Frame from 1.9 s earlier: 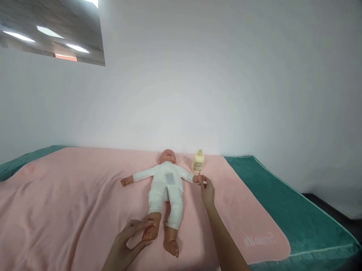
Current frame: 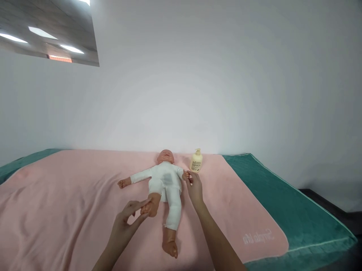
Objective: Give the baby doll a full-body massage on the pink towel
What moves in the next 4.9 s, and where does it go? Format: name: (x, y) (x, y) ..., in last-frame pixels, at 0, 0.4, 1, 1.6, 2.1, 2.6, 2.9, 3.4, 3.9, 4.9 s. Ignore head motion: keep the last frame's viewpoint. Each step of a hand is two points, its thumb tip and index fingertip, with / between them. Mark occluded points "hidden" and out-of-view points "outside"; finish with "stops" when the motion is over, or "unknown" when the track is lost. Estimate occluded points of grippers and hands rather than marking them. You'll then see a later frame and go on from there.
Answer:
left hand: (147, 212)/(149, 200) (148, 254)/(152, 239) (144, 235)/(147, 221) (154, 186)/(153, 178) (151, 214)/(153, 202) (146, 254)/(152, 240) (146, 252)/(151, 239) (154, 195)/(154, 186) (156, 193)/(156, 185) (147, 257)/(152, 243)

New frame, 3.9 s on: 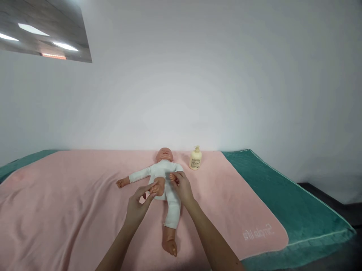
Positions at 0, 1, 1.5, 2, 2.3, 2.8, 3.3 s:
left hand: (155, 192)/(154, 183) (147, 256)/(152, 242) (143, 219)/(145, 208) (150, 182)/(150, 176) (147, 206)/(148, 196) (141, 251)/(146, 239) (143, 238)/(145, 226)
right hand: (174, 180)/(170, 172) (200, 179)/(200, 183) (191, 173)/(192, 171) (167, 183)/(162, 179) (182, 174)/(183, 169) (201, 178)/(199, 181) (198, 175)/(198, 177)

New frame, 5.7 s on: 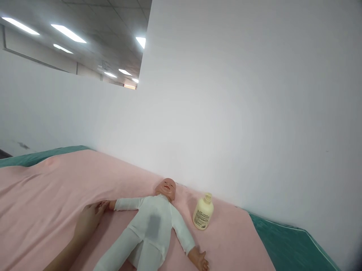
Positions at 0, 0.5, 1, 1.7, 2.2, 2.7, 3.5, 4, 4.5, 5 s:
baby doll in white suit: (150, 232) (149, 234) (142, 233) (139, 229) (149, 232) (147, 234) (140, 232) (141, 233) (146, 233) (141, 233)
left hand: (108, 200)/(107, 203) (109, 201)/(108, 199) (112, 199)/(116, 194) (143, 227)/(149, 218) (115, 191)/(119, 188) (113, 191)/(119, 192) (140, 239)/(148, 231) (121, 193)/(125, 188) (111, 193)/(115, 191) (127, 199)/(129, 192)
right hand: (149, 188)/(146, 182) (146, 225)/(147, 214) (143, 212)/(149, 200) (148, 262)/(152, 238) unknown

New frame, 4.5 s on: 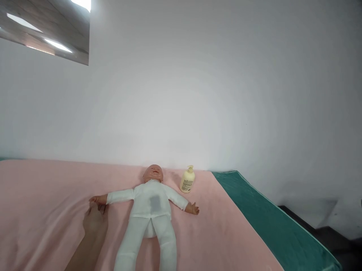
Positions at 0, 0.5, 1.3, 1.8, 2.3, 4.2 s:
left hand: (96, 197)/(98, 195) (123, 194)/(121, 188) (143, 204)/(143, 193) unknown
right hand: (155, 204)/(157, 197) (157, 254)/(163, 228) (168, 231)/(167, 216) (146, 170)/(144, 168) (145, 169)/(144, 166) (144, 166)/(144, 167)

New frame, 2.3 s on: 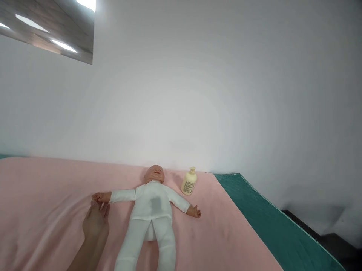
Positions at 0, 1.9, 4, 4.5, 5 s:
left hand: (97, 197)/(101, 193) (94, 201)/(101, 196) (97, 198)/(99, 202) (139, 201)/(141, 192) (143, 207)/(145, 197)
right hand: (146, 170)/(145, 166) (145, 166)/(145, 167) (147, 167)/(146, 164) (170, 225)/(170, 209) (172, 237)/(172, 219)

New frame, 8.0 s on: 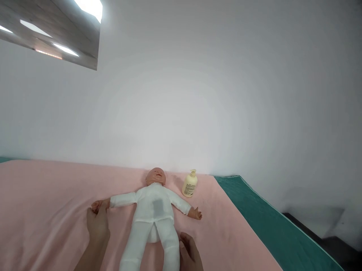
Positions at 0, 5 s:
baby doll in white suit: (154, 215) (155, 206)
right hand: (169, 208)/(169, 199) (174, 187)/(170, 189)

